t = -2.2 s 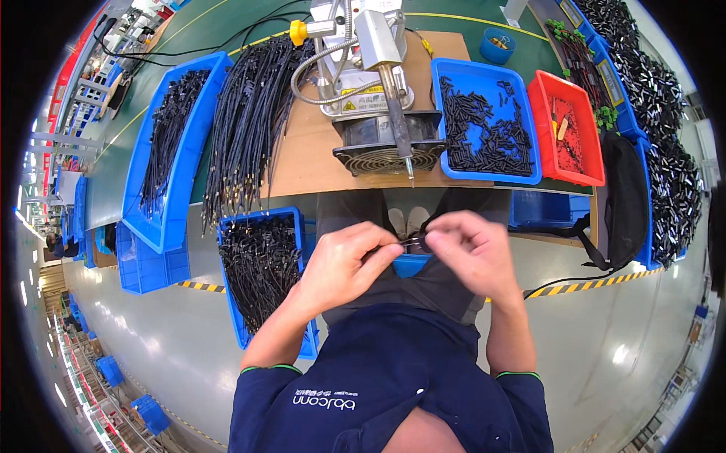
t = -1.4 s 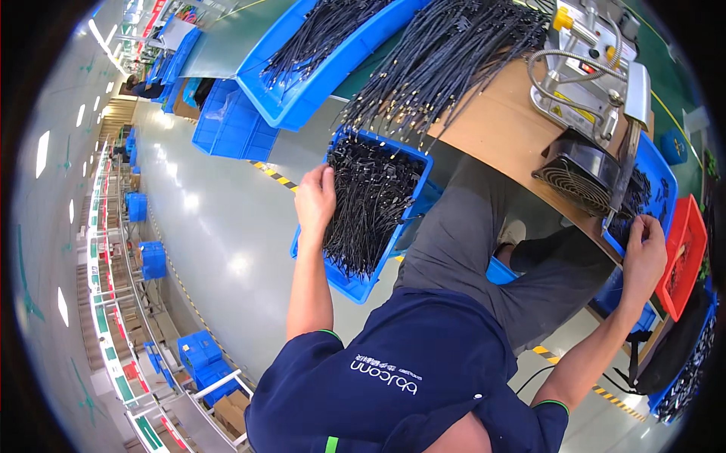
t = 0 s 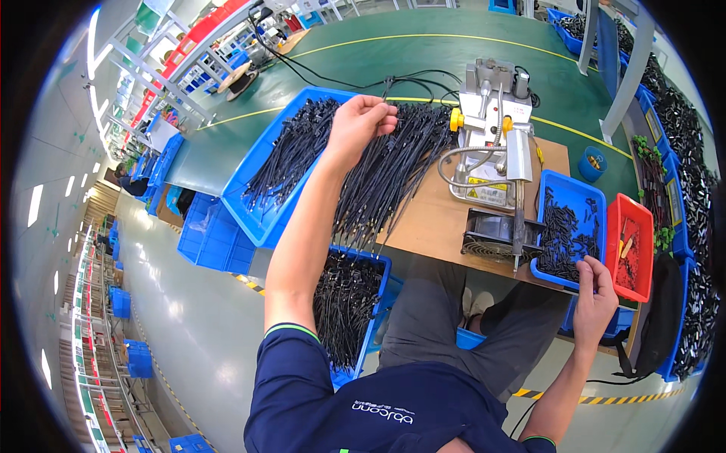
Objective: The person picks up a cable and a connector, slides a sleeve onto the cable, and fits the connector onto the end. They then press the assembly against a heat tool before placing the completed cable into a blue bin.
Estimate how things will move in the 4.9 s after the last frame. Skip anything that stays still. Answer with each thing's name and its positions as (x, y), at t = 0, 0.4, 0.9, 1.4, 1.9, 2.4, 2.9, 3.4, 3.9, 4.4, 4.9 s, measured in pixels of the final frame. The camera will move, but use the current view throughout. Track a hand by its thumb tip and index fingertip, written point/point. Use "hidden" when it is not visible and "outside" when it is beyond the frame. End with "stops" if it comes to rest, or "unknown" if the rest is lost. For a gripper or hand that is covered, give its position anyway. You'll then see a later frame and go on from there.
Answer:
thin black cable with connector: (383, 97) (466, 259) (499, 326) (499, 327) (510, 328) (500, 323) (506, 315) (493, 318) (489, 303) (491, 296) (495, 279)
small black sleeve: (579, 260) (545, 302) (510, 325) (504, 326) hidden hidden hidden hidden hidden hidden hidden
left hand: (382, 107)/(384, 106) (440, 267)/(450, 261) (486, 330)/(485, 328) (488, 330)/(485, 327) (497, 330)/(496, 326) (488, 322)/(490, 324) (503, 320)/(505, 309) (496, 322)/(494, 318) (488, 307)/(488, 301) (493, 300)/(492, 294) (495, 284)/(492, 279)
right hand: (584, 266)/(584, 262) (551, 308)/(550, 299) (519, 324)/(514, 315) (506, 329)/(505, 317) (533, 325)/(535, 322) (564, 320)/(572, 304) (516, 327)/(519, 317) (507, 327)/(513, 315) (523, 321)/(520, 321) (508, 307)/(514, 306) (511, 291)/(517, 292)

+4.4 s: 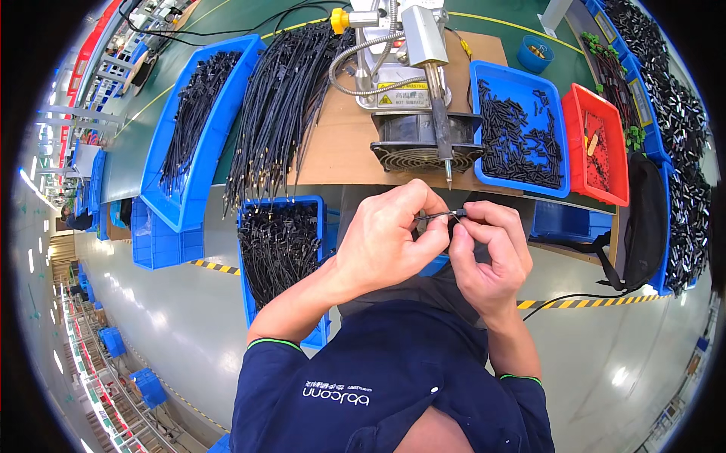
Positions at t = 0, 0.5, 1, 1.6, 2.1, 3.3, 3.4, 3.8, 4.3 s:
thin black cable with connector: (431, 216) (431, 195) (430, 190) (432, 192) (423, 204) hidden hidden hidden hidden
small black sleeve: hidden hidden hidden hidden hidden hidden hidden (546, 149) (537, 179)
left hand: (435, 221)/(431, 214) (432, 200)/(427, 195) (430, 195)/(426, 189) (432, 195)/(426, 189) (429, 210)/(426, 207) (214, 225)/(210, 222) (209, 203)/(205, 199) (302, 86)/(298, 84) (320, 55)/(311, 59)
right hand: (457, 227)/(464, 225) (455, 207)/(464, 206) (454, 201)/(462, 200) (453, 202)/(461, 201) (460, 218)/(468, 215) (535, 145)/(543, 148) (541, 140)/(547, 144) (551, 157)/(551, 146) (540, 188)/(541, 181)

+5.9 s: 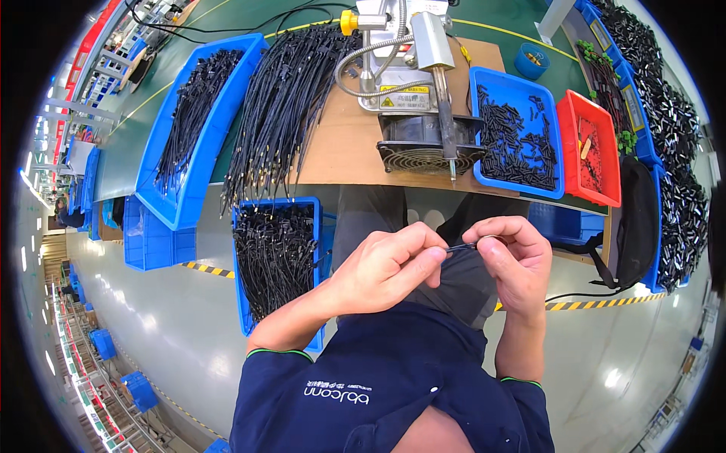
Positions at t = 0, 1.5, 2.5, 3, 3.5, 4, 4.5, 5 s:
thin black cable with connector: (450, 249) (472, 246) (446, 240) (432, 227) (435, 217) (433, 192) stops
left hand: (436, 254)/(436, 256) (459, 248)/(458, 246) (451, 247)/(446, 242) (432, 231)/(431, 225) (436, 222)/(432, 213) (435, 198)/(430, 189) stops
right hand: (480, 247)/(478, 230) (483, 259)/(488, 240) (467, 249)/(471, 234) (480, 239)/(487, 233) (459, 227)/(470, 227) (456, 206)/(466, 209) stops

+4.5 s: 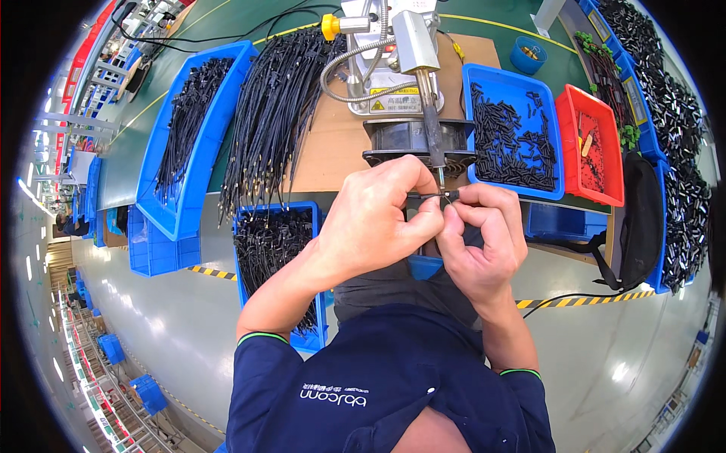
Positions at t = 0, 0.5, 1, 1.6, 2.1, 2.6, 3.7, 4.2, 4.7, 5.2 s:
thin black cable with connector: (425, 196) (425, 196) (420, 212) (439, 235) (287, 257) hidden hidden hidden hidden hidden
thin black cable with connector: hidden hidden hidden hidden hidden hidden hidden (290, 75) (218, 64) (425, 261)
small black sleeve: hidden hidden hidden hidden hidden hidden (496, 220) (497, 231) (489, 240) (440, 246)
left hand: (428, 202)/(422, 191) (428, 203)/(420, 194) (421, 218)/(415, 211) (428, 243)/(422, 236) (287, 242)/(282, 245) (216, 233)/(216, 232) (294, 70)/(282, 72) (291, 55)/(286, 56) (211, 65)/(227, 50) (403, 264)/(409, 267)
right hand: (448, 208)/(458, 211) (445, 211)/(457, 214) (447, 226)/(456, 226) (460, 241)/(462, 227) (532, 156)/(533, 151) (560, 154)/(559, 152) (501, 226)/(502, 218) (500, 236)/(502, 230) (490, 243)/(492, 236) (447, 250)/(450, 232)

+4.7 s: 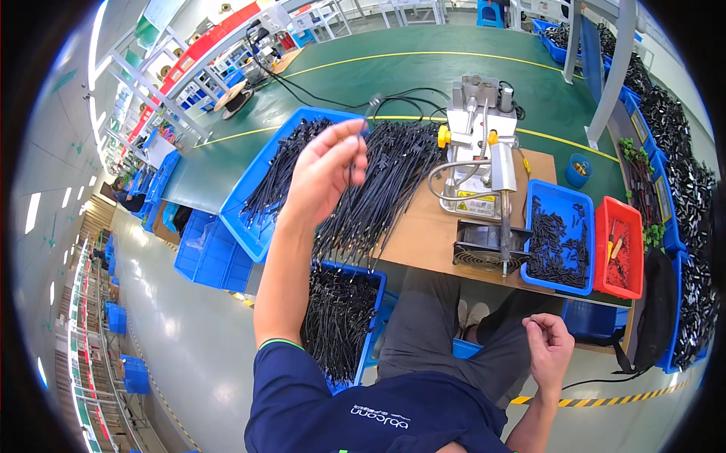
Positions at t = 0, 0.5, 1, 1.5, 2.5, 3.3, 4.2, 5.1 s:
thin black cable with connector: (358, 138) (480, 326) (494, 325) (497, 325) (492, 320) (488, 307) (487, 283) (487, 280)
small black sleeve: (526, 323) (493, 316) (503, 323) (503, 323) hidden hidden hidden hidden
left hand: (356, 138)/(365, 129) (464, 327)/(465, 331) (482, 326)/(485, 330) (484, 325)/(489, 329) (496, 326)/(494, 321) (489, 310)/(487, 305) (488, 288)/(485, 281) (489, 284)/(486, 278)
right hand: (527, 326)/(530, 320) (497, 320)/(502, 307) (513, 326)/(512, 313) (506, 331)/(511, 310) (512, 330)/(516, 317) (508, 318)/(514, 316) (502, 294)/(509, 293) (501, 290)/(508, 289)

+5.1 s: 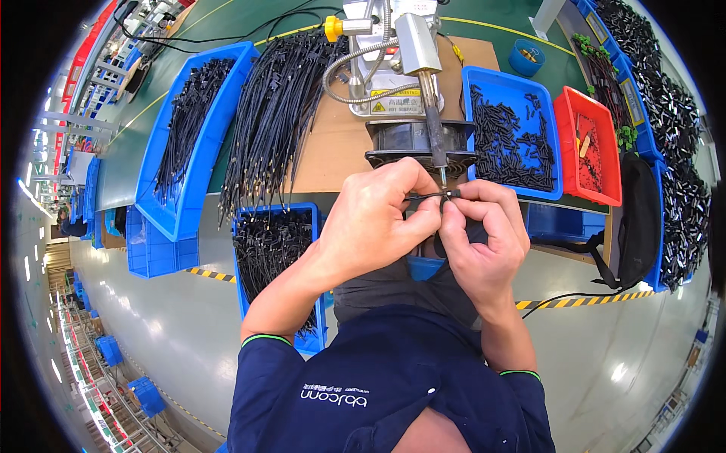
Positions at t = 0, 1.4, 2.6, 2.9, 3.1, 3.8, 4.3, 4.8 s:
thin black cable with connector: (425, 197) (400, 242) hidden hidden hidden hidden hidden hidden
thin black cable with connector: hidden hidden hidden hidden hidden (300, 98) (388, 222) (450, 269)
small black sleeve: hidden hidden (510, 197) (495, 232) (492, 237) (482, 243) (477, 259) (466, 264)
left hand: (429, 202)/(423, 194) (399, 249)/(392, 247) (252, 136)/(250, 131) (298, 80)/(289, 81) (300, 82)/(289, 84) (292, 90)/(283, 92) (352, 233)/(353, 224) (436, 273)/(438, 270)
right hand: (447, 207)/(456, 206) (502, 203)/(502, 198) (518, 205)/(516, 194) (499, 235)/(499, 227) (495, 241)/(497, 232) (485, 248)/(485, 243) (480, 264)/(482, 254) (478, 266)/(478, 251)

